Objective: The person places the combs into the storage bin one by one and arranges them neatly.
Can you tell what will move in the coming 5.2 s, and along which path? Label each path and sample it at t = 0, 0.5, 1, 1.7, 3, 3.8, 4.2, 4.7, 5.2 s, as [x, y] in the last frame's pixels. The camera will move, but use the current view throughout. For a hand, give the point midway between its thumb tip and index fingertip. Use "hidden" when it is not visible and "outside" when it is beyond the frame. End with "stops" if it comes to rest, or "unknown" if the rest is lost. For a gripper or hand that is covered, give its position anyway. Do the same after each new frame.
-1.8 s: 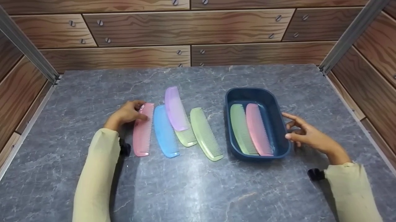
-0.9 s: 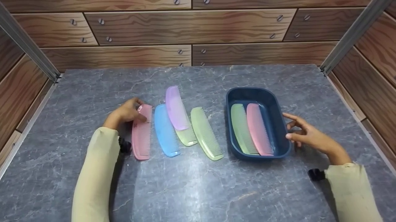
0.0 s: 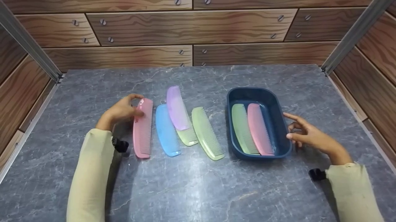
pink comb with printed mark: [143, 128] [157, 116] [172, 110] [195, 105] [232, 110] [242, 117] [243, 120] [243, 122] [242, 130]
left hand: [151, 110] [163, 97] [176, 90] [197, 85] [231, 90] [241, 98] [242, 102] stops

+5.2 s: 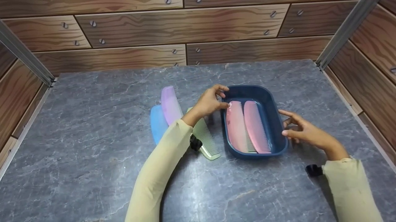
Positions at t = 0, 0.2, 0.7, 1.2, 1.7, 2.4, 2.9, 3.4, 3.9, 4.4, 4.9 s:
left hand: [234, 101] [238, 102] [250, 105] [260, 112] [261, 121] [255, 131] [254, 131] [254, 132] [251, 134] [250, 141] [248, 143]

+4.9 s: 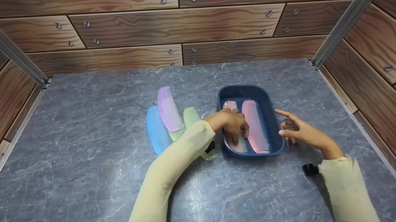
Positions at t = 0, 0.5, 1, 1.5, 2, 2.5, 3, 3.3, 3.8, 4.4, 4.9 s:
left hand: [245, 143] [243, 143] [245, 142] [250, 136] [241, 120] [213, 105] [189, 94] [178, 92] [168, 97] [168, 101] [170, 103]

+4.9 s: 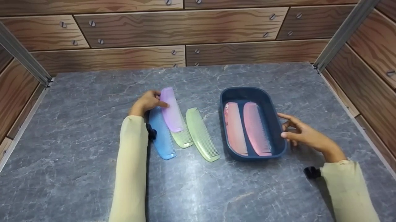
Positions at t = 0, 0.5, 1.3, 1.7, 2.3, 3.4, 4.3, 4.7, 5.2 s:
purple comb: [171, 109] [172, 109] [173, 110] [173, 110] [179, 108] [211, 111] [230, 109] [238, 107] [251, 114]
left hand: [172, 104] [174, 104] [177, 102] [180, 101] [184, 98] [214, 101] [229, 99] [235, 99] [249, 105]

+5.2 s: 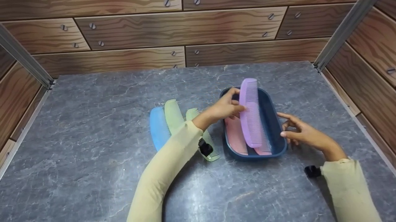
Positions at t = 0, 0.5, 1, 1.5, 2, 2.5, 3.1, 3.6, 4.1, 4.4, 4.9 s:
purple comb: [250, 113] [259, 117] [261, 120] [262, 121] [262, 123] [261, 125] [259, 126] [259, 127] stops
left hand: [248, 104] [257, 108] [258, 112] [258, 116] [257, 119] [256, 121] [254, 126] [254, 122] [259, 122] [261, 119] [252, 105]

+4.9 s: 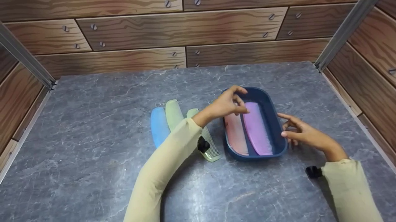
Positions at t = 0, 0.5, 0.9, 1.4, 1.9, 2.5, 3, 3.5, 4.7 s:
left hand: [252, 105] [233, 93] [215, 89] [194, 96] [173, 101] [168, 109] [168, 115] [166, 117] [165, 118]

